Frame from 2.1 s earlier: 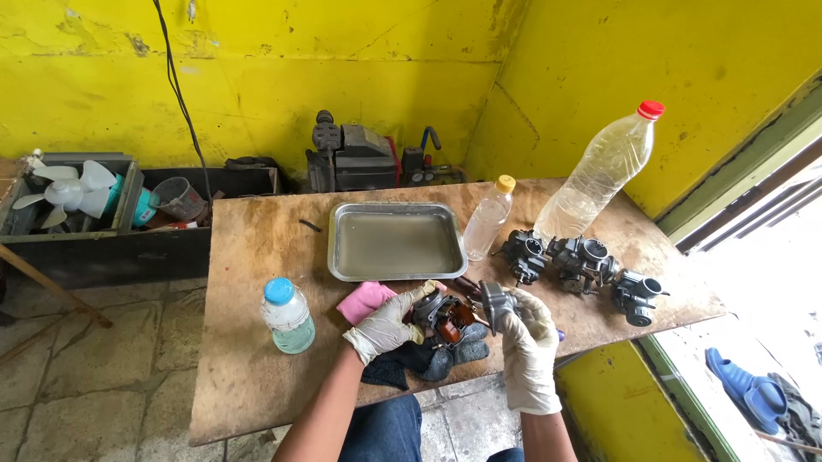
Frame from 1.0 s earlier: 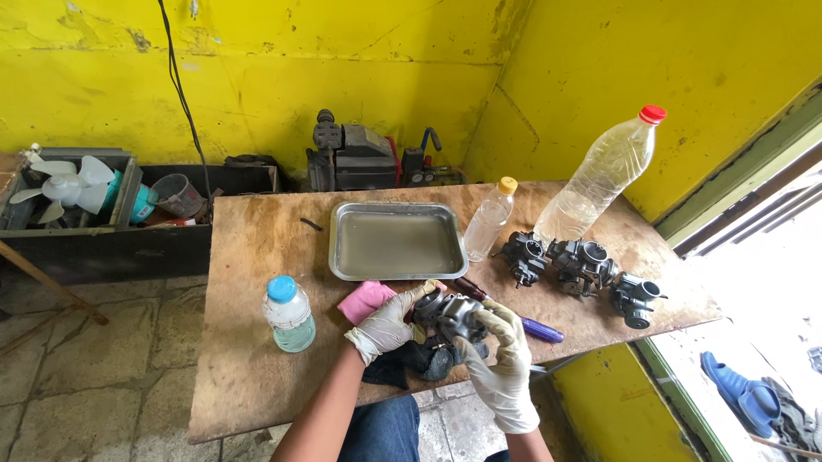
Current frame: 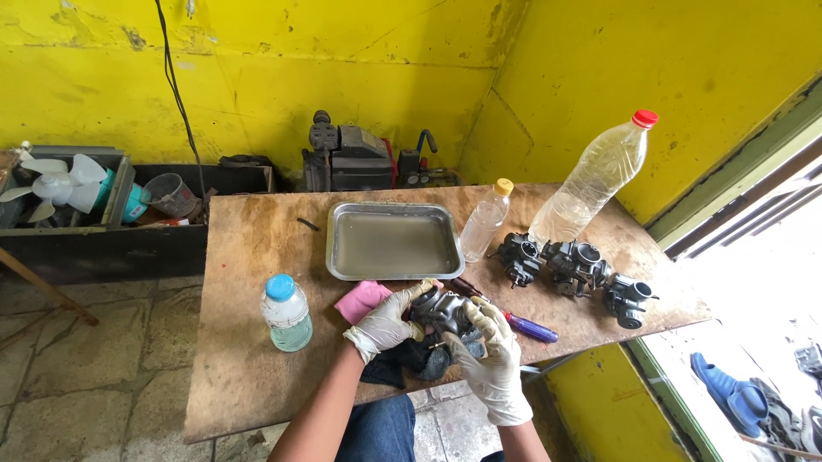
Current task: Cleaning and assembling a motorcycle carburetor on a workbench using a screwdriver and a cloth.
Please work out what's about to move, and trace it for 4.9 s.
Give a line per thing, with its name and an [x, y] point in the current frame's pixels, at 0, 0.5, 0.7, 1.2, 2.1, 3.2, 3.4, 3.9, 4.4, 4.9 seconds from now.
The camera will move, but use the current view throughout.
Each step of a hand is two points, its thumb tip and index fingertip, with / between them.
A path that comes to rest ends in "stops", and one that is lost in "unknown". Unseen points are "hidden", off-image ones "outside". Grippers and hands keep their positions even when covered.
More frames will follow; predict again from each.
carburetor body with orange floats: [429, 308] [421, 300] [419, 295] [410, 287] stops
gray metal carburetor float bowl: [451, 313] [439, 300] [433, 293] [427, 280] [426, 278] [425, 277] [424, 277] [426, 279] [427, 278] [430, 290]
left hand: [424, 340]/[439, 282] [429, 328]/[433, 270] [430, 313]/[429, 269] [420, 304]/[414, 269] [417, 301]/[411, 269] [418, 301]/[411, 269] [418, 301]/[411, 268] [424, 303]/[412, 270] [419, 302]/[413, 269] [416, 309]/[417, 274]
right hand: [448, 336]/[469, 305] [431, 327]/[452, 281] [428, 324]/[442, 279] [458, 324]/[455, 315] [436, 332]/[431, 328] [437, 311]/[436, 295] [437, 308]/[437, 293] [442, 306]/[440, 297] [412, 337]/[418, 330] [451, 343]/[447, 331]

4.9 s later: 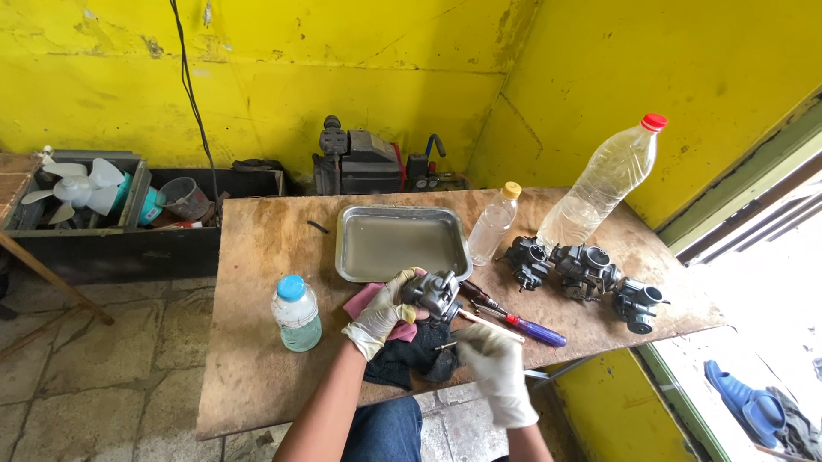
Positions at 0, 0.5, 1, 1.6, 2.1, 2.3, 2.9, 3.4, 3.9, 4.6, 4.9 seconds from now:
carburetor body with orange floats: [420, 293] [423, 310] [426, 315] [426, 319] [426, 318] [428, 318] [429, 318] [428, 312] stops
gray metal carburetor float bowl: [438, 294] [442, 319] [447, 327] [448, 334] [447, 337] [449, 336] [449, 332] [448, 325] stops
screwdriver with blue and red handle: [534, 330] [534, 330] [534, 330] [534, 330] [534, 330] [534, 330] [534, 330] [534, 330] [525, 322] [521, 314] [514, 307]
left hand: [423, 313]/[425, 279] [433, 352]/[440, 293] [435, 360]/[443, 300] [433, 364]/[444, 305] [431, 365]/[444, 303] [434, 362]/[446, 301] [431, 361]/[445, 300] [434, 357]/[443, 300] [434, 350]/[444, 294] stops
right hand: [458, 347]/[455, 336] [473, 299]/[477, 284] [447, 310]/[446, 303] [453, 318]/[446, 310] [448, 317]/[455, 318] [449, 322]/[458, 322] [452, 315]/[451, 309] [511, 304]/[509, 295] [539, 347]/[539, 329] [533, 337]/[535, 322] [514, 326]/[519, 312]

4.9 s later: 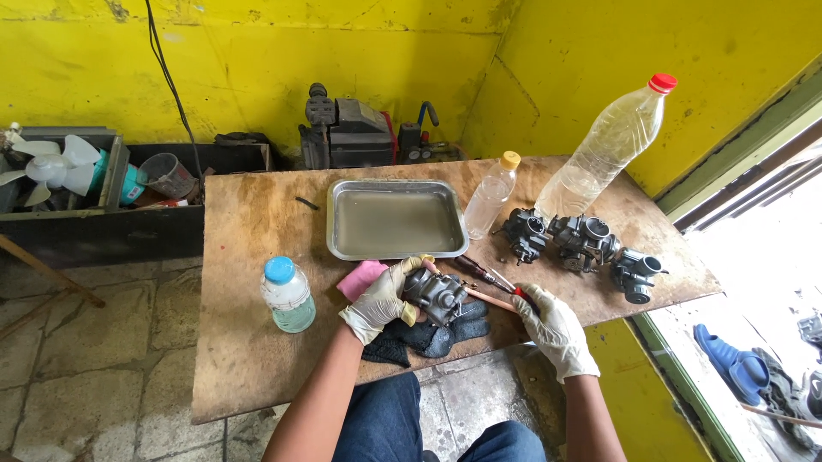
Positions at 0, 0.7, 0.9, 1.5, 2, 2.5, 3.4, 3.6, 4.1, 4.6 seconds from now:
screwdriver with blue and red handle: [525, 296] [535, 293] [530, 293] [528, 290] [526, 287] [532, 290] [530, 293] [529, 293] [542, 303] [542, 303]
right hand: [512, 299]/[517, 284] [528, 299]/[535, 291] [527, 299]/[533, 291] [517, 276]/[528, 256] [513, 277]/[520, 263] [526, 299]/[534, 286] [525, 299]/[528, 283] [525, 299]/[529, 283] [432, 328]/[458, 283] [449, 322]/[464, 272]

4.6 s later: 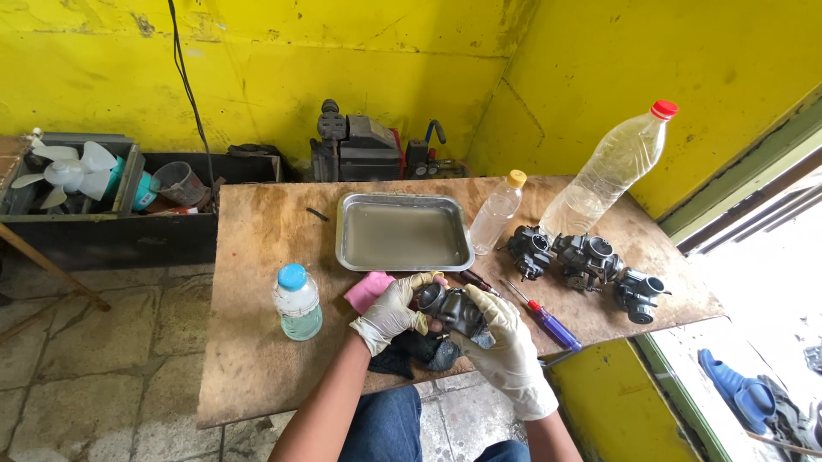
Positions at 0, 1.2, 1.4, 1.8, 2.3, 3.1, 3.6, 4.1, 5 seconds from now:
gray metal carburetor float bowl: [460, 312] [470, 322] stops
left hand: [443, 330]/[446, 284] [428, 305]/[431, 272] [424, 300]/[427, 268] [423, 302]/[429, 267] [427, 312]/[429, 273] stops
right hand: [454, 334]/[470, 286] [463, 342]/[475, 288] [462, 343]/[479, 290] [476, 318]/[492, 284] [518, 255]/[527, 226] [504, 239]/[523, 229] [496, 247]/[516, 238] [492, 243]/[512, 240] [504, 304]/[499, 296]

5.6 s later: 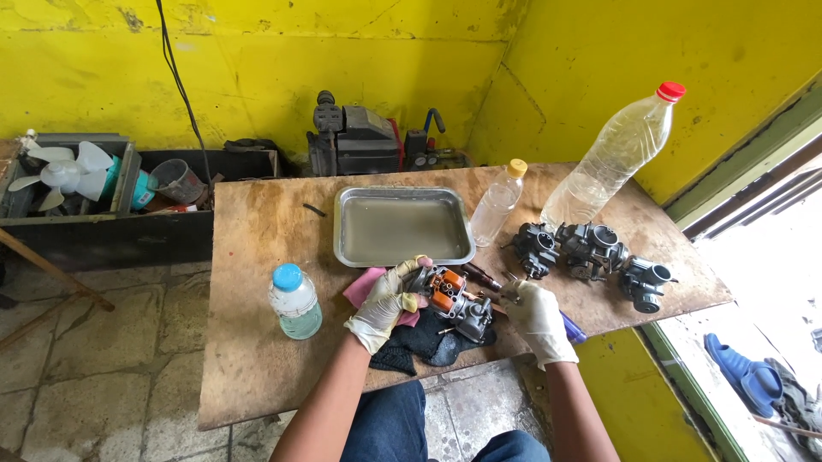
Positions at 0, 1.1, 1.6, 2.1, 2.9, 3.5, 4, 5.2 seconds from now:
carburetor body with orange floats: [439, 287] [429, 281] [429, 283] [432, 282] [435, 286] [433, 286] [441, 306] [412, 286]
gray metal carburetor float bowl: [473, 318] [470, 308] [475, 302] [481, 292] [499, 286] [490, 301] [500, 305] [476, 307]
left hand: [428, 311]/[430, 267] [422, 297]/[422, 258] [421, 297]/[421, 259] [421, 296]/[421, 257] [422, 298]/[423, 258] [416, 289]/[416, 257] [440, 294]/[430, 250] [406, 297]/[411, 258]
right hand: [497, 300]/[505, 289] [482, 325]/[472, 286] [479, 329]/[463, 275] [483, 294]/[478, 272] [527, 264]/[500, 293] [508, 306]/[491, 286] [519, 310]/[504, 289] [498, 301]/[467, 294]

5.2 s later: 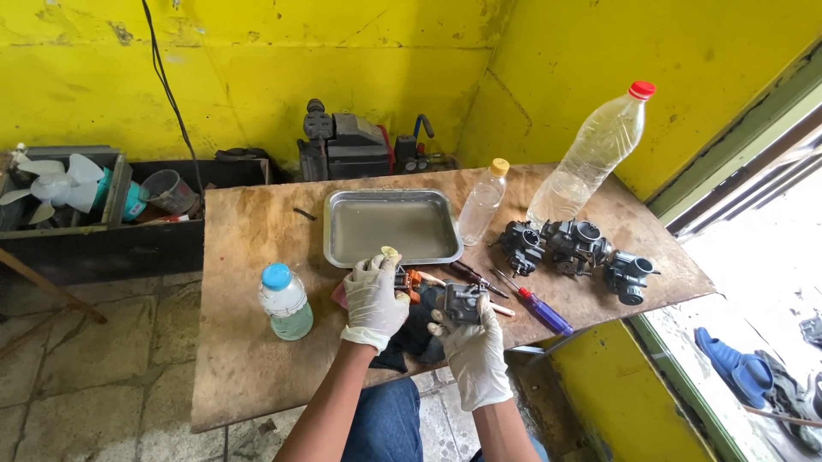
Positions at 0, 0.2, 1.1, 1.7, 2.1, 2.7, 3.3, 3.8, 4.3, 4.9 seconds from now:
gray metal carburetor float bowl: [464, 303] [467, 304] [461, 320] [453, 309] [448, 308] [449, 316] [418, 319] [417, 326] [417, 333] [420, 333]
left hand: [396, 297]/[400, 258] [396, 300]/[396, 256] [410, 303]/[418, 252] [436, 331]/[455, 277] [444, 336]/[449, 277] [453, 346]/[456, 285] [425, 343]/[419, 289] [411, 348]/[419, 296] [408, 355]/[416, 299] [412, 355]/[422, 307]
right hand: [485, 296]/[455, 291] [490, 296]/[459, 293] [469, 338]/[454, 303] [476, 314]/[458, 298] [470, 317]/[476, 318] [472, 316]/[454, 319] [487, 296]/[486, 290] [500, 294]/[496, 304] [491, 285]/[489, 277] [446, 335]/[437, 329]

